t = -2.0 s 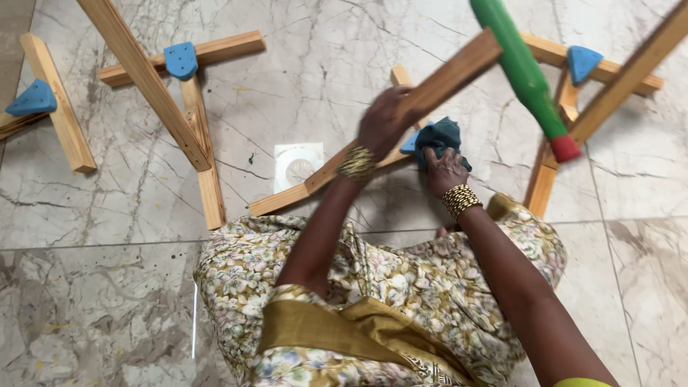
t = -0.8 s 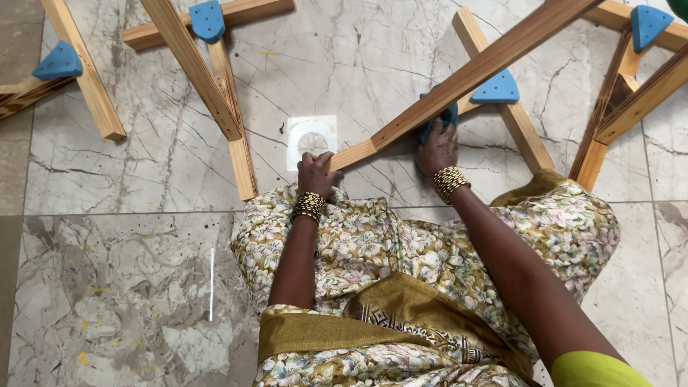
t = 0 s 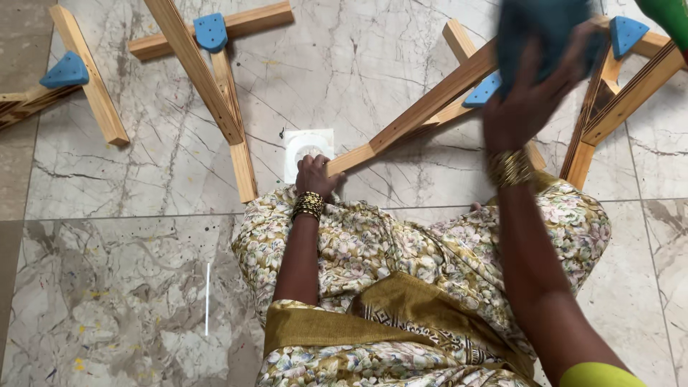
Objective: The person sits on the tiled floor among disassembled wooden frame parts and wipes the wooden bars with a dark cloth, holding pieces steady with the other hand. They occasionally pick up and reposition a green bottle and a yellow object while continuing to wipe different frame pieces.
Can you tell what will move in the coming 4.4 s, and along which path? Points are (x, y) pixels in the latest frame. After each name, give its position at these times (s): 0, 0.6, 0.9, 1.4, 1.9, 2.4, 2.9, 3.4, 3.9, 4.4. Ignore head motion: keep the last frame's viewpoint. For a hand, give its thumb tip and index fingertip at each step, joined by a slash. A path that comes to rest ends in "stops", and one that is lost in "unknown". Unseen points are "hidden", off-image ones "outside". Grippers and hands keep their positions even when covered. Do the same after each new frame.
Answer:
dark teal cloth: (543, 38) (439, 43) (423, 102) (455, 104) (502, 97) (497, 109) (407, 117) (424, 132) (425, 135) (441, 135)
wooden walker frame with green handle and triangular blue plate: (443, 95) (426, 90) (460, 52) (479, 54) (516, 48) (522, 56) stops
wooden walker frame with green handle and rounded blue plate: (204, 81) (204, 81) (204, 81) (204, 81) (204, 79) (241, 74) (350, 76) (360, 64) stops
left hand: (344, 173)/(327, 159) (362, 186)/(347, 177) (380, 193)/(380, 184) (309, 164)/(295, 157) (264, 175)/(220, 162) (314, 159)/(269, 136) (426, 175)/(393, 155) (428, 232)/(441, 224) (444, 229)/(445, 217) (387, 224)/(359, 226)
right hand: (512, 88)/(531, 43) (434, 85)/(416, 53) (403, 131)/(402, 108) (435, 137)/(436, 112) (488, 131)/(484, 107) (486, 131)/(483, 114) (401, 145)/(402, 120) (404, 156)/(400, 126) (405, 153)/(401, 130) (421, 156)/(416, 132)

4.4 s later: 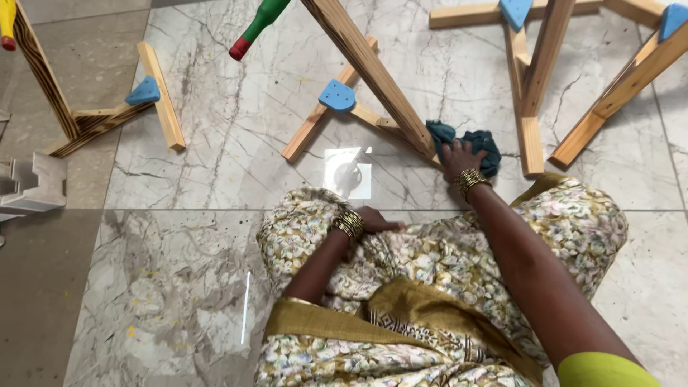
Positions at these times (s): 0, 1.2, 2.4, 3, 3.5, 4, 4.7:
dark teal cloth: (466, 146) (329, 22) (443, 126) (369, 109) (348, 231) (449, 173) (443, 223)
wooden walker frame with green handle and rounded blue plate: (382, 86) (400, 99) (388, 96) (391, 87) (393, 89) (402, 94) (403, 91)
left hand: (408, 231)/(382, 233) (296, 71)/(295, 75) (306, 76)/(315, 73) (319, 76)/(315, 64) (312, 73)/(313, 62) (315, 66)/(317, 56) (302, 53)/(310, 55)
right hand: (445, 166)/(440, 144) (323, 69)/(348, 23) (433, 148)/(454, 121) (345, 134)/(339, 116) (356, 239)/(349, 242) (460, 181)/(443, 162) (395, 249)/(395, 239)

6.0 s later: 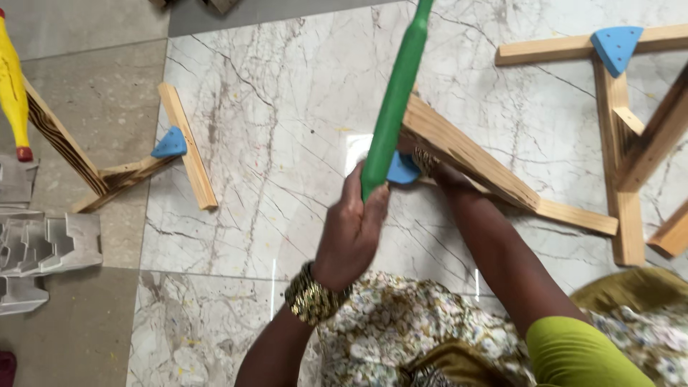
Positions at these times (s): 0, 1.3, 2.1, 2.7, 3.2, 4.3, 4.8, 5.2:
dark teal cloth: hidden (407, 128) (546, 206) (523, 215) (317, 140) (457, 154) (509, 200) (529, 206)
wooden walker frame with green handle and rounded blue plate: (468, 159) (601, 296) (597, 298) (502, 262) (477, 244) (459, 224) (523, 298) (523, 298)
left hand: (382, 189)/(372, 159) (355, 171)/(339, 161) (335, 159)/(323, 152) (293, 148)/(282, 140) (317, 164)/(315, 147) (314, 157)/(306, 134) (316, 138)/(278, 98) (506, 245)/(462, 181)
right hand: (384, 135)/(381, 119) (398, 159)/(431, 115) (547, 223)/(564, 204) (527, 211)/(529, 193) (311, 149)/(305, 134) (431, 186)/(444, 166) (503, 220)/(512, 191) (576, 216)/(532, 193)

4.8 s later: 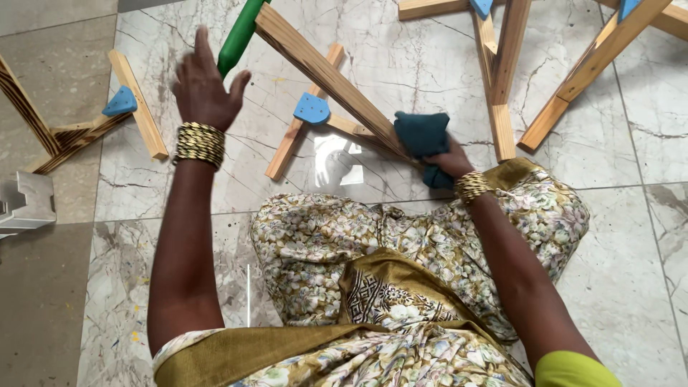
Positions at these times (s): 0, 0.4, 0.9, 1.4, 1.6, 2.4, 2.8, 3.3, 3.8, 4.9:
dark teal cloth: (423, 138) (420, 123) (375, 134) (417, 114) (378, 130) (286, 49) (382, 132) (468, 171) (428, 150) (374, 141)
wooden walker frame with green handle and rounded blue plate: (346, 97) (346, 97) (346, 97) (346, 97) (346, 97) (352, 101) (337, 91) (362, 104) (351, 94) (349, 101)
left hand: (242, 71)/(205, 32) (400, 149)/(375, 114) (360, 134)/(351, 119) (360, 119)/(358, 93) (379, 133)/(376, 124) (247, 72)/(232, 77) (243, 68)/(228, 74) (243, 58)/(227, 65) (281, 82)/(244, 58) (370, 139)/(371, 114)
right hand: (418, 155)/(425, 132) (451, 123)/(425, 116) (434, 127)/(442, 118) (404, 135)/(429, 107) (365, 171)/(396, 122) (284, 78)/(307, 24) (383, 142)/(392, 112) (471, 186)/(486, 160) (431, 162)/(425, 145) (429, 161)/(423, 147)

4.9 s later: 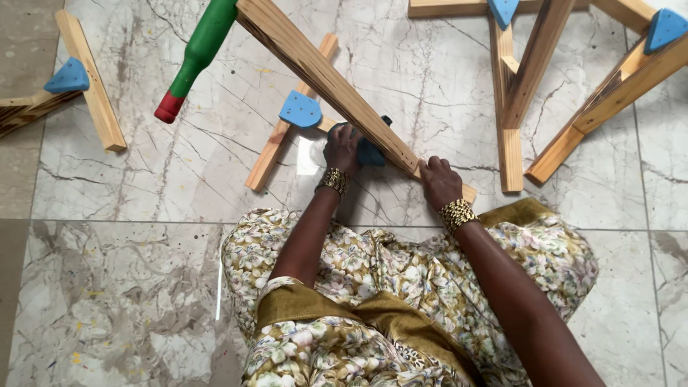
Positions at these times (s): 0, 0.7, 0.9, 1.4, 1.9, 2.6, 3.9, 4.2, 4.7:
dark teal cloth: (370, 148) (364, 173) (274, 138) (273, 149) (373, 198) (321, 91) (373, 205) (321, 142) (283, 147)
wooden walker frame with green handle and rounded blue plate: (346, 102) (353, 99) (351, 99) (345, 117) (342, 117) (337, 139) (341, 111) (281, 91) (133, 100)
left hand: (365, 146)/(370, 119) (369, 190)/(355, 161) (286, 162)/(260, 135) (279, 161)/(255, 138) (359, 200)/(364, 186) (317, 100)/(308, 66) (358, 207)/(365, 186) (331, 158)/(318, 141) (292, 151)/(282, 143)
right hand: (427, 174)/(421, 159) (415, 183)/(420, 147) (399, 176)/(417, 143) (394, 187)/(419, 171) (396, 189)/(418, 175) (396, 199)/(417, 188) (431, 200)/(447, 187) (353, 170)/(369, 162) (369, 156)/(374, 130)

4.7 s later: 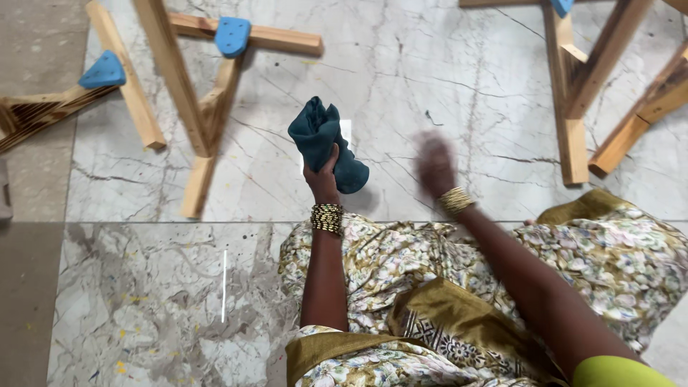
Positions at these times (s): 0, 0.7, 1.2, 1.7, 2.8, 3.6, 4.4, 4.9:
dark teal cloth: (325, 142) (345, 143) (323, 139) (384, 156) (480, 147) (335, 69) (467, 26) (436, 128)
wooden walker frame with green handle and triangular blue plate: (593, 65) (578, 67) (471, 78) (398, 94) (417, 95) (444, 117) (441, 90) (467, 78)
left hand: (335, 145)/(323, 137) (356, 145)/(343, 134) (336, 136)/(324, 129) (394, 169)/(384, 148) (327, 166)/(315, 141) (357, 164)/(342, 130) (364, 166)/(347, 132) (370, 181)/(353, 138)
right hand: (412, 150)/(419, 123) (545, 83)/(601, 49) (468, 137)/(478, 102) (396, 187)/(419, 134) (462, 172)/(491, 134) (388, 86)/(343, 80) (478, 77)/(475, 32) (449, 158)/(430, 129)

